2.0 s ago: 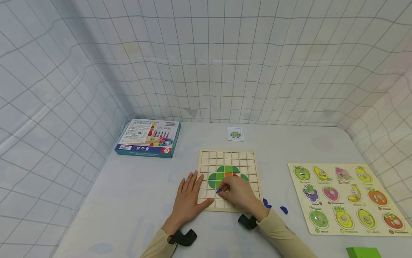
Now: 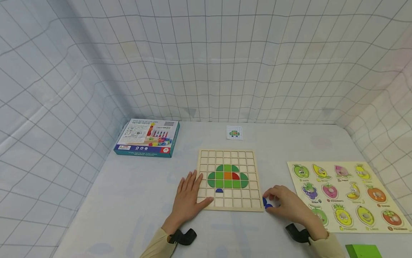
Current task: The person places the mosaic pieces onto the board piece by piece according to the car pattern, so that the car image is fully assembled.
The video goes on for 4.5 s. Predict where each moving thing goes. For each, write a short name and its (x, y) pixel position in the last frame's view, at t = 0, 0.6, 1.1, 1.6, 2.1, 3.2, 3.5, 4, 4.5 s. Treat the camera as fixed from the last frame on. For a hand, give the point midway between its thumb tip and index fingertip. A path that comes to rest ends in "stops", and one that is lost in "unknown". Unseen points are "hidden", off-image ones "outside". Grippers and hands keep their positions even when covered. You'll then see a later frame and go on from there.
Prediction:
blue semicircle mosaic piece: (268, 206) (271, 203) (272, 203) (271, 198) (256, 195) (221, 194) stops
right hand: (259, 204) (263, 204) (264, 204) (263, 200) (246, 197) (215, 196) stops

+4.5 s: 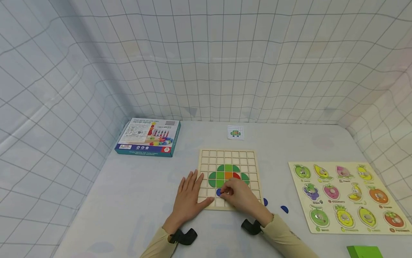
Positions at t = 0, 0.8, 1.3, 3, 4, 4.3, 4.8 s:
right hand: (215, 195) (250, 190) (261, 201) stops

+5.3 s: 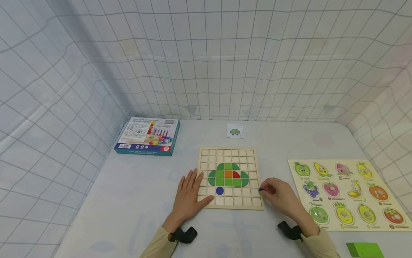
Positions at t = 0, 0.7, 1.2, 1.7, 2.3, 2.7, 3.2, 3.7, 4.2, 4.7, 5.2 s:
blue semicircle mosaic piece: (262, 189) (238, 191) stops
right hand: (254, 191) (232, 193) (231, 192) (230, 191) (250, 189) (267, 200) (272, 207) stops

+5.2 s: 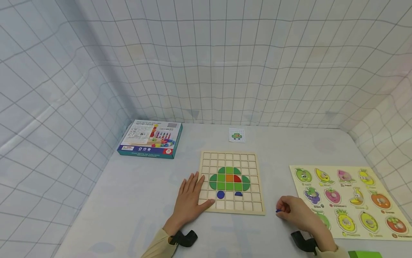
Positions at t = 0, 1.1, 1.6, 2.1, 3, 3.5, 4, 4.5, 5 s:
blue semicircle mosaic piece: (278, 211) (278, 206) (278, 206) (279, 207) (263, 204) (243, 197) (238, 196) stops
right hand: (270, 212) (269, 207) (270, 206) (270, 207) (256, 205) (238, 199) (231, 198) stops

